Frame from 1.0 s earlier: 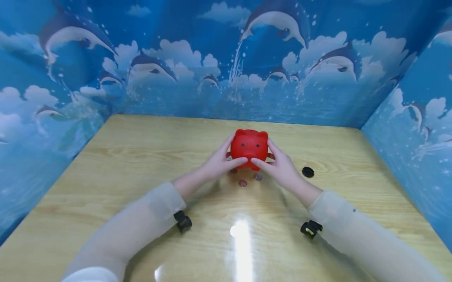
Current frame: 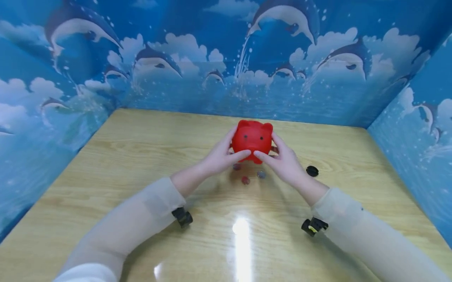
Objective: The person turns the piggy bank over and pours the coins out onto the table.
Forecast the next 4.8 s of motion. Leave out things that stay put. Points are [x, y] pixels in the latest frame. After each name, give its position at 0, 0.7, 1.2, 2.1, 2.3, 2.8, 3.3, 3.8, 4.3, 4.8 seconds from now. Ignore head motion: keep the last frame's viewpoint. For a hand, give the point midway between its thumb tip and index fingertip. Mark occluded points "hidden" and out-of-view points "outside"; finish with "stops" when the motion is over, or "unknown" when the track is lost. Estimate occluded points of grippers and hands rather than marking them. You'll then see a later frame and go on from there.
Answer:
red piggy bank: [252, 140] [255, 129] [254, 147] [256, 137] [255, 139] [256, 131] [258, 129] [253, 145] [255, 142] [255, 139]

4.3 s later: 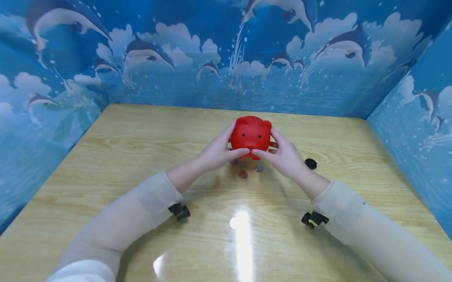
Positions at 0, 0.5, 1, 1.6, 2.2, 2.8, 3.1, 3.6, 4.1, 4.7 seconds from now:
left hand: [247, 132] [246, 135] [246, 133] [245, 139] [245, 139] [246, 135] [245, 135] [243, 138] stops
right hand: [257, 133] [256, 136] [255, 134] [255, 140] [256, 140] [256, 137] [256, 136] [253, 141] stops

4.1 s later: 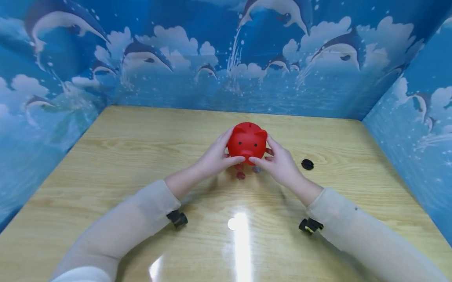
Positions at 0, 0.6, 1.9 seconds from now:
red piggy bank: [247, 143] [247, 142] [245, 128]
left hand: [243, 143] [242, 141] [239, 127]
right hand: [253, 144] [252, 143] [251, 129]

